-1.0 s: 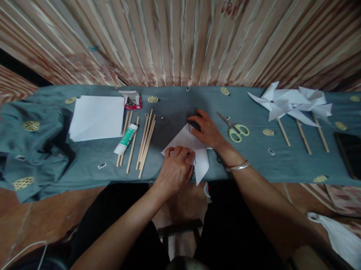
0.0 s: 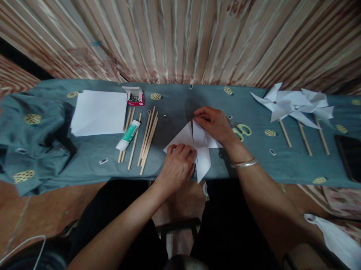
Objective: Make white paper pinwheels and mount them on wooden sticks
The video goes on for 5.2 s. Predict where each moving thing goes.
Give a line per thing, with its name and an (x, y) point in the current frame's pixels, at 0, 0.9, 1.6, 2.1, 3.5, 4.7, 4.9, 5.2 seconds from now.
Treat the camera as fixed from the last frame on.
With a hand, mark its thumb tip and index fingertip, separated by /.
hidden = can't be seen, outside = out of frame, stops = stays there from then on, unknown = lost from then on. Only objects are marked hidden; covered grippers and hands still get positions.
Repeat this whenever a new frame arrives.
left hand: (193, 163)/(196, 154) (193, 163)/(196, 155) (194, 163)/(196, 155) (194, 163)/(196, 155) (194, 162)/(196, 154) (179, 138)/(179, 126) (172, 136)/(174, 131) (171, 142)/(173, 139)
right hand: (196, 120)/(193, 117) (194, 122)/(191, 124) (196, 139)/(192, 144) (198, 147)/(194, 151) (202, 153)/(193, 152) (200, 156)/(192, 153) stops

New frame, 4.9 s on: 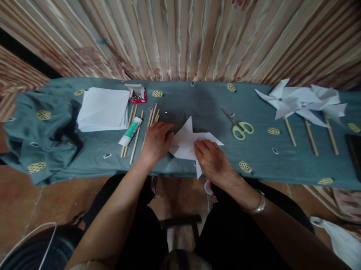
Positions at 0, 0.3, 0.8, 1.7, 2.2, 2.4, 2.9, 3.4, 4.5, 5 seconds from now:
left hand: (172, 133)/(175, 128) (171, 139)/(173, 135) (178, 135)/(180, 132) (189, 141)/(192, 145) (191, 142)/(193, 144) (191, 142)/(193, 144) (191, 141)/(193, 145) (191, 141)/(192, 145) (189, 139)/(193, 140) (167, 140)/(171, 138)

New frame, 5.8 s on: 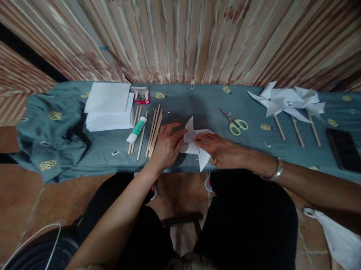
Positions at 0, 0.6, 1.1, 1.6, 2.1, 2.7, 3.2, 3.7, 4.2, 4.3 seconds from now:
white paper being folded into a pinwheel: (193, 141) (195, 141) (195, 141) (194, 140) (193, 138) (195, 137) (194, 136) (180, 126) (169, 128) (169, 128)
left hand: (180, 139)/(185, 132) (194, 124)/(193, 128) (194, 122)/(194, 127) (184, 117)/(185, 116) (173, 149)/(176, 150) (200, 146)/(199, 142) (196, 140)/(197, 139) (188, 131)/(186, 121) (174, 129)/(169, 122) (174, 128)/(169, 121)
right hand: (205, 157)/(192, 147) (205, 155)/(194, 146) (205, 155)/(195, 146) (200, 147)/(192, 145) (204, 146)/(192, 144) (199, 145)/(191, 143) (200, 143)/(191, 140) (188, 148)/(180, 125) (179, 153)/(171, 131) (179, 153)/(171, 131)

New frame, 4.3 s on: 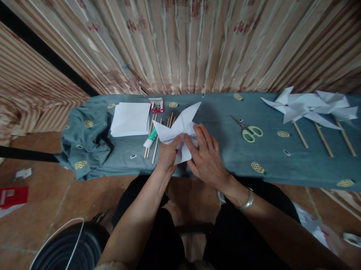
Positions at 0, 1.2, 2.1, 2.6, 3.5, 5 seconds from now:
white paper being folded into a pinwheel: (183, 134) (196, 137) (192, 135) (195, 134) (198, 135) (201, 138)
left hand: (188, 134)/(182, 128) (199, 136)/(190, 127) (194, 132)/(187, 128) (198, 133)/(190, 126) (202, 136)/(194, 128) (205, 138)/(197, 132)
right hand: (191, 157)/(184, 136) (204, 136)/(203, 124) (210, 147)/(202, 139) (204, 142)/(202, 145) (205, 139)/(205, 143) (214, 136)/(209, 135)

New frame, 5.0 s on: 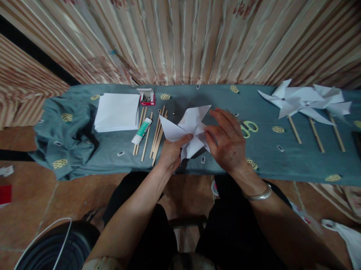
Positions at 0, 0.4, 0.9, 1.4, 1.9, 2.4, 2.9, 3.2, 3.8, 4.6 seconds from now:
left hand: (196, 135)/(189, 128) (196, 135)/(189, 127) (197, 136)/(189, 129) (196, 136)/(189, 126) (196, 137)/(189, 128) (196, 138)/(189, 128) (196, 137)/(190, 131) (193, 134)/(186, 126) (191, 130)/(183, 121) (196, 132)/(190, 127)
right hand: (207, 133)/(201, 131) (208, 132)/(199, 126) (205, 137)/(196, 135) (200, 140)/(191, 136) (201, 141)/(191, 136) (200, 142)/(192, 137) (201, 143)/(191, 137) (206, 142)/(193, 133) (202, 147)/(197, 147) (197, 134)/(199, 140)

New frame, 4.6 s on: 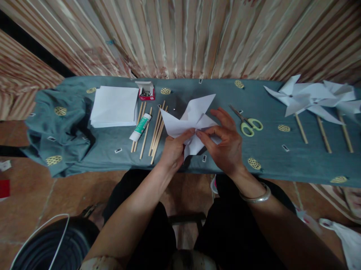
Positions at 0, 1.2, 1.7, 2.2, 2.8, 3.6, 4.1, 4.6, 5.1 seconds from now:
white paper being folded into a pinwheel: (194, 129) (195, 130) (194, 128) (193, 129) (193, 131) (194, 136) (194, 136) (194, 138) (196, 139)
left hand: (199, 130)/(192, 124) (199, 131)/(192, 123) (195, 128)/(188, 123) (195, 130)/(189, 124) (197, 131)/(191, 125) (198, 134)/(193, 129) (197, 136)/(194, 131) stops
right hand: (199, 132)/(201, 138) (200, 131)/(202, 137) (201, 132)/(200, 136) (222, 116)/(221, 111) (210, 132)/(201, 128) (209, 136)/(196, 130) (210, 137)/(197, 133) (207, 138)/(195, 135) (213, 133)/(206, 122)

